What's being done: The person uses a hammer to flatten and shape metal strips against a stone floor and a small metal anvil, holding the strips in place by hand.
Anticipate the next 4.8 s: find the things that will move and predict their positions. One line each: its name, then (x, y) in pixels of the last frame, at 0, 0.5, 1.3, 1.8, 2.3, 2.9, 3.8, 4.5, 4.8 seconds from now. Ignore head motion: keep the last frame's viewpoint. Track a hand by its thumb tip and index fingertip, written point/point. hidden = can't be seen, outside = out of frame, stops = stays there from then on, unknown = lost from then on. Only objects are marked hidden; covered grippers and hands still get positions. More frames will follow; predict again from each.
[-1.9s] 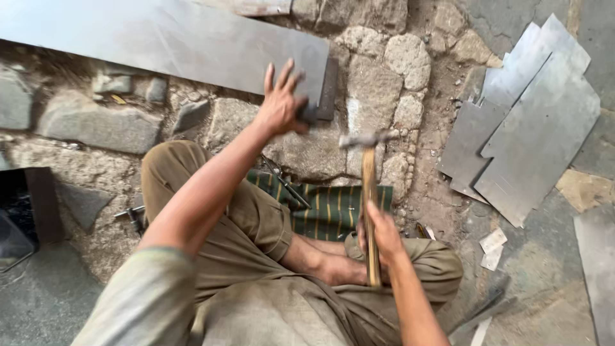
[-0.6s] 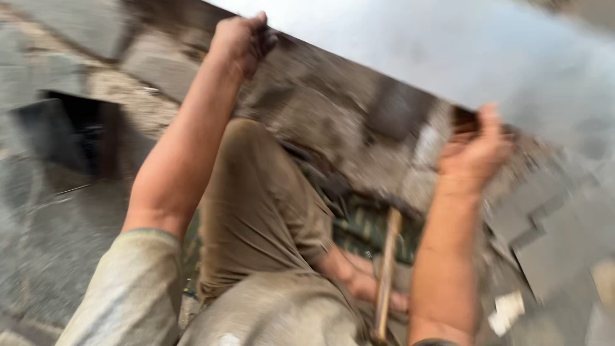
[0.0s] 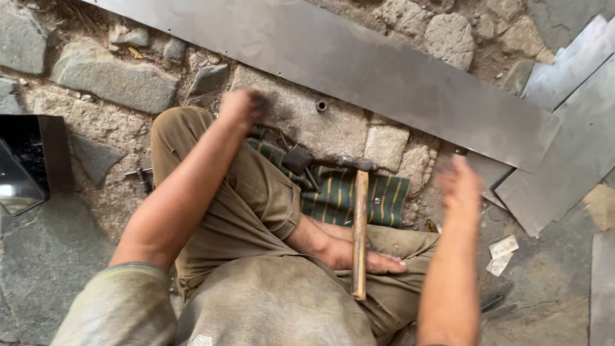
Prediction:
long metal strip with edge holes: (322, 58) (312, 44) (291, 53) (319, 74) stops
wooden-handled ball-peen hammer: (360, 216) (360, 216) (360, 216) (360, 216) (360, 216) (360, 216) (371, 216) (540, 304) (371, 153)
thin steel punch: (311, 179) (311, 179) (311, 179) (311, 179) (311, 179) (313, 136) (315, 74) (334, 102) (334, 100)
small dark square metal block: (297, 160) (297, 160) (297, 160) (298, 159) (300, 158) (304, 167) (313, 190) stops
left hand: (257, 90)/(265, 93) (247, 59)/(248, 63) (243, 63)/(245, 70) (300, 151)/(302, 136) (292, 144)/(292, 136) (344, 190)/(348, 180) (324, 79)/(310, 72) (338, 108)/(331, 103) (339, 103)/(331, 99)
right hand: (454, 157)/(450, 159) (407, 112)/(400, 116) (388, 122)/(385, 124) (357, 143)/(360, 142) (358, 177)/(360, 180) (357, 202)/(358, 193) (364, 225)/(359, 224) (553, 327)/(526, 255) (370, 186)/(375, 191)

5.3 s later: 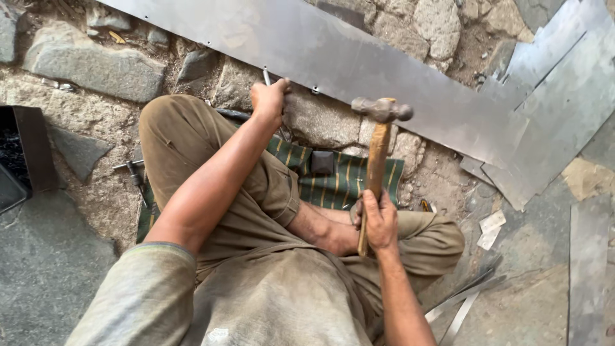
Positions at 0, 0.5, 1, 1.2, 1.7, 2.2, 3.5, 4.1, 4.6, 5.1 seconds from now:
long metal strip with edge holes: (303, 46) (294, 35) (282, 35) (269, 39) (258, 42) (248, 44) (295, 52) (270, 40) (270, 36) (239, 32)
wooden-handled ball-peen hammer: (377, 159) (550, 267) (369, 140) (345, 182) (339, 178) (339, 179) (367, 138) (444, 161) (350, 127) (345, 186)
thin steel punch: (267, 79) (270, 70) (262, 65) (211, 62) (199, 63) (204, 69) (330, 84) (272, 84) (267, 74) (209, 63)
left hand: (286, 81)/(279, 84) (291, 67)/(284, 71) (278, 63)/(274, 67) (232, 56)/(228, 64) (219, 55)/(216, 64) (220, 65)/(219, 73) (334, 92)/(333, 88) (293, 79)/(288, 84) (285, 72)/(275, 75) (225, 58)/(223, 65)
right hand: (370, 193)/(365, 196) (499, 267)/(491, 203) (360, 170)/(352, 179) (349, 183)/(335, 198) (348, 182)/(332, 196) (346, 181)/(331, 194) (372, 177)/(372, 182) (409, 207)/(397, 194) (343, 156)/(345, 165) (350, 193)/(335, 207)

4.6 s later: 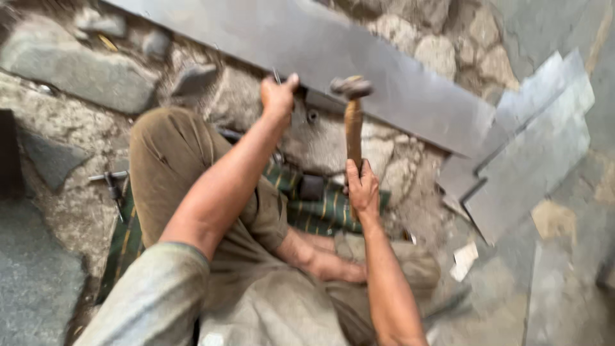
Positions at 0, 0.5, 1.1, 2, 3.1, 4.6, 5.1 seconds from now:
long metal strip with edge holes: (288, 40) (257, 33) (242, 24) (261, 40) (260, 39) (236, 23) (249, 33)
wooden-handled ball-peen hammer: (354, 136) (345, 196) (345, 198) (542, 296) (558, 296) (350, 200) (351, 197)
thin steel punch: (278, 77) (222, 60) (224, 64) (337, 89) (283, 93) (228, 66) (233, 69)
left hand: (298, 77)/(287, 78) (239, 56)/(236, 63) (242, 64)/(236, 68) (345, 98)/(336, 91) (305, 92)/(294, 87) (249, 66)/(241, 69) (254, 70)/(246, 74)
right hand: (350, 164)/(349, 172) (352, 200)/(335, 213) (353, 199)/(335, 212) (535, 320)/(539, 277) (515, 319)/(508, 255) (356, 203)/(340, 215) (356, 201)/(340, 213)

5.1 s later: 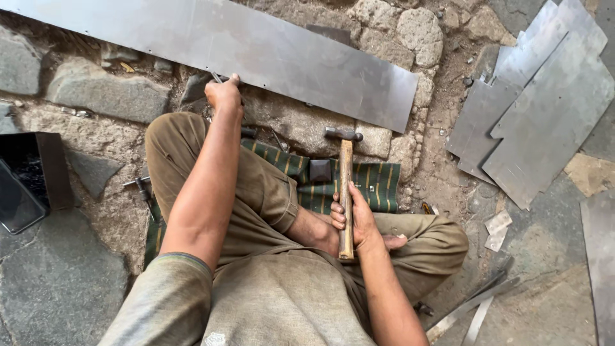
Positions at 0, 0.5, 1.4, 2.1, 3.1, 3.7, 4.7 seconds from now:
long metal strip with edge holes: (197, 33) (224, 25) (224, 25) (216, 23) (194, 26) (193, 29) (217, 37)
wooden-handled ball-peen hammer: (346, 181) (345, 185) (522, 240) (393, 141) (373, 166) (385, 176) (401, 169)
thin steel punch: (217, 79) (202, 81) (323, 81) (268, 87) (218, 73) (217, 78) (295, 82)
left hand: (236, 76)/(230, 82) (222, 77)/(217, 73) (328, 88)/(325, 81) (288, 83)/(282, 82) (236, 71)/(231, 72) (235, 74)/(229, 77) (293, 70)/(289, 72)
right hand: (352, 183)/(338, 198) (352, 184)/(338, 199) (429, 180)/(423, 161) (386, 182)/(376, 181) (373, 186)/(360, 197) (386, 189)/(368, 199) (400, 194)/(381, 202)

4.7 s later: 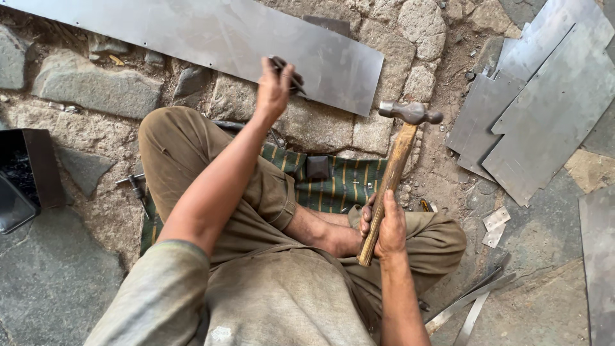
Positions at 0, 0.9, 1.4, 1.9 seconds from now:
long metal strip with edge holes: (187, 24) (187, 24) (203, 14) (206, 16)
wooden-handled ball-peen hammer: (395, 168) (381, 147) (501, 137) (346, 124)
thin steel punch: (288, 76) (313, 75) (274, 76) (267, 74)
left hand: (286, 64)/(282, 66) (321, 73)/(320, 73) (293, 76)/(284, 75) (285, 74)/(273, 75)
right hand: (394, 193)/(375, 202) (380, 181)/(372, 189) (420, 188)/(410, 173) (349, 158)/(350, 165)

